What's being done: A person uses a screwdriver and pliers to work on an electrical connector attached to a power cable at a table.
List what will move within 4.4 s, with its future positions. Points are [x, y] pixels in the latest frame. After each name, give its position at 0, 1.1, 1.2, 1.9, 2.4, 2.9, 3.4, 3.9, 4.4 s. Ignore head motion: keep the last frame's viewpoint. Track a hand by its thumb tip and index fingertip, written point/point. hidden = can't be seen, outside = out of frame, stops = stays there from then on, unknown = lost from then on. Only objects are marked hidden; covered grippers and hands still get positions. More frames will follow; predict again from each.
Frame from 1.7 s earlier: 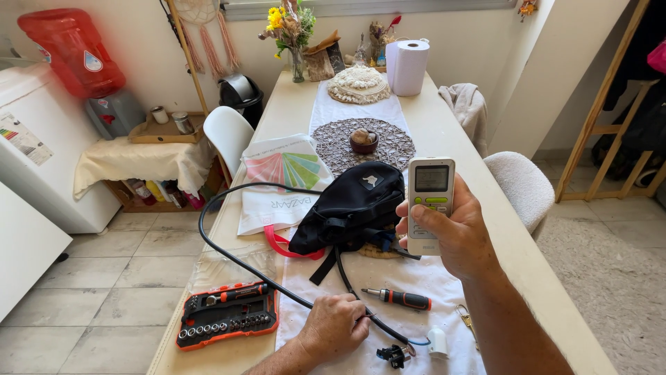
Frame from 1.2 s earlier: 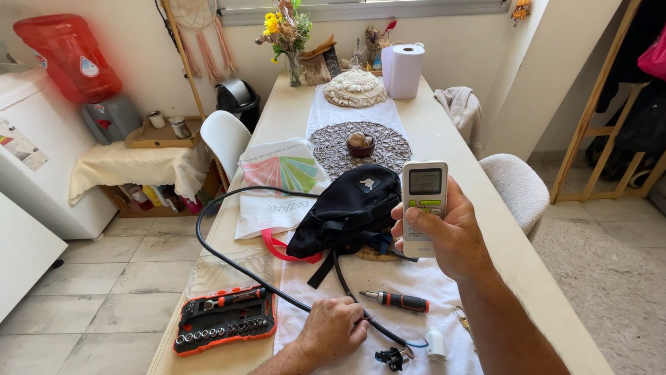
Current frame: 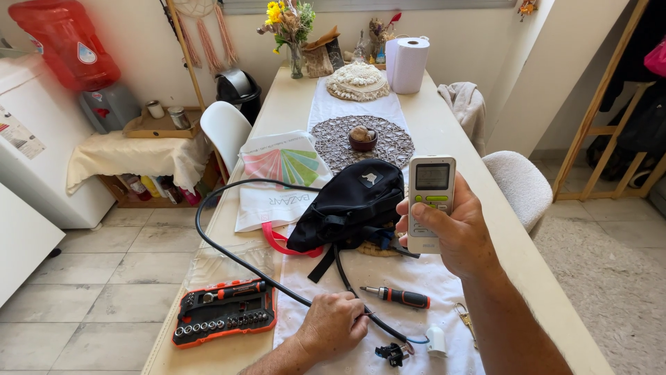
white remote control: [431, 204] [433, 204] [434, 203] [437, 199] [429, 198] [467, 214] [461, 267] [480, 265] [492, 270]
black power cable: [208, 242] [208, 243] [208, 242] [212, 239] [212, 238] [210, 235] [216, 237] [249, 251] [267, 265]
right hand: [413, 206]/[420, 184] [415, 209]/[423, 185] [416, 209]/[424, 183] [419, 202]/[427, 176] [444, 179]/[417, 180] [470, 195]/[454, 199] [458, 248]/[455, 250] [488, 249]/[488, 251] [507, 255]/[505, 256]

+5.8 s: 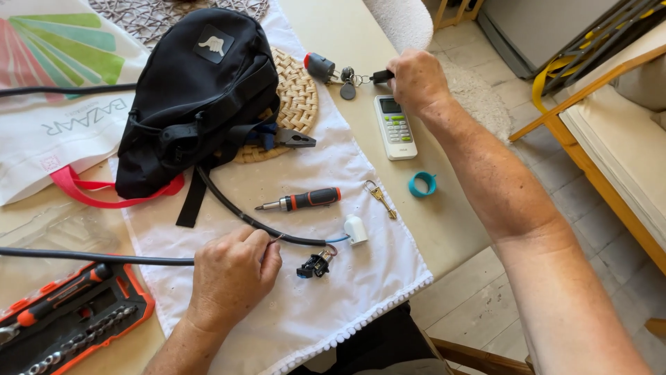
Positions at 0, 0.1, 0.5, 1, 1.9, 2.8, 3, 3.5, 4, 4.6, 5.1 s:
bunch of keys with black fob: [364, 79] [363, 78] [363, 83] [362, 82] [382, 84] [375, 81] [375, 84] stops
black power cable: [31, 253] [41, 253] [32, 251] [4, 250] [5, 250] outside outside outside outside outside outside
left hand: [273, 243]/[256, 260] [272, 243]/[257, 259] [274, 243]/[257, 258] [275, 242]/[257, 258] [275, 242]/[257, 260] [276, 243]/[260, 255] [275, 244]/[259, 260] [275, 243]/[259, 258] [272, 242]/[266, 249] [217, 224]/[231, 235] [243, 233]/[247, 236]
right hand: [391, 77]/[397, 81] [398, 73]/[401, 83] [381, 78]/[380, 66] [372, 72]/[375, 78] [371, 63]/[377, 64] [370, 79]/[368, 66] [364, 90]/[367, 69] [372, 90]/[373, 58] [423, 206]/[409, 175] [284, 238]/[260, 198] [246, 233]/[239, 231]

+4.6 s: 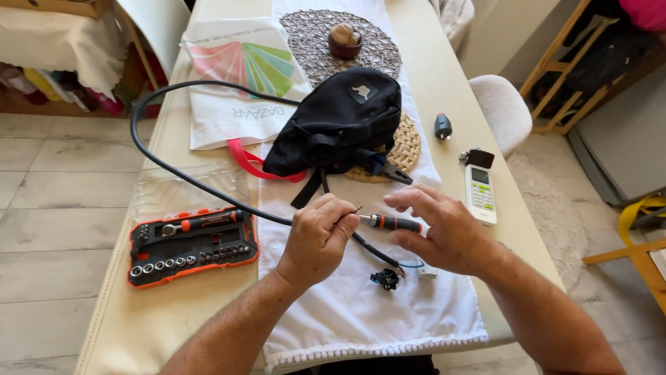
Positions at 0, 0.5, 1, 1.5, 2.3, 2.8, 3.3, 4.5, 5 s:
gray and red electrical plug: [442, 126] [442, 126] [442, 126] [442, 126] [441, 122] [449, 103] [376, 182] [357, 212] [352, 206]
black and orange screwdriver: [388, 223] [388, 223] [388, 223] [388, 223] [388, 223] [388, 223] hidden [387, 221] [416, 182]
left hand: [354, 208]/[356, 220] [367, 221]/[364, 227] [374, 228]/[368, 229] [364, 227]/[362, 228] [360, 247]/[347, 242] [372, 232]/[354, 219] [387, 205]/[368, 177] [373, 213]/[362, 192] [363, 205]/[356, 186]
right hand: [390, 239]/[386, 202] [371, 221]/[364, 219] [381, 223]/[385, 239] [446, 136]/[445, 136] [432, 126]/[450, 119] [440, 110]/[454, 92] [376, 205]/[398, 172] [396, 233]/[391, 212] [415, 196]/[421, 169]

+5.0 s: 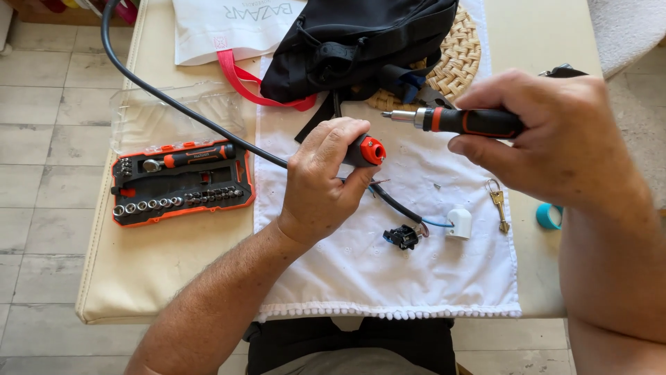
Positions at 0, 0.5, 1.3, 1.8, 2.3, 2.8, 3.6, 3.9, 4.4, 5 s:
gray and red electrical plug: [363, 151] [367, 147] [369, 147] [367, 171] [366, 176] [366, 175] [368, 176] [366, 173] [361, 169] [360, 169]
black and orange screwdriver: [458, 121] [464, 132] [464, 127] [463, 139] [466, 145] [464, 150] [464, 154] [461, 153] [454, 151] [453, 149]
left hand: [375, 154]/[365, 126] [376, 154]/[365, 121] [377, 159]/[364, 119] [396, 172]/[372, 158] [395, 176]/[374, 158] [393, 176]/[374, 157] [389, 175]/[375, 160] [389, 173]/[372, 158] [382, 175]/[377, 149] [388, 179]/[379, 155]
right hand: [452, 144]/[467, 103] [451, 147]/[473, 117] [445, 143]/[470, 110] [453, 140]/[464, 118] [448, 162]/[465, 133] [460, 154]/[450, 134] [447, 161]/[445, 146] [434, 169]/[436, 129] [432, 159]/[429, 142] [440, 159]/[426, 139]

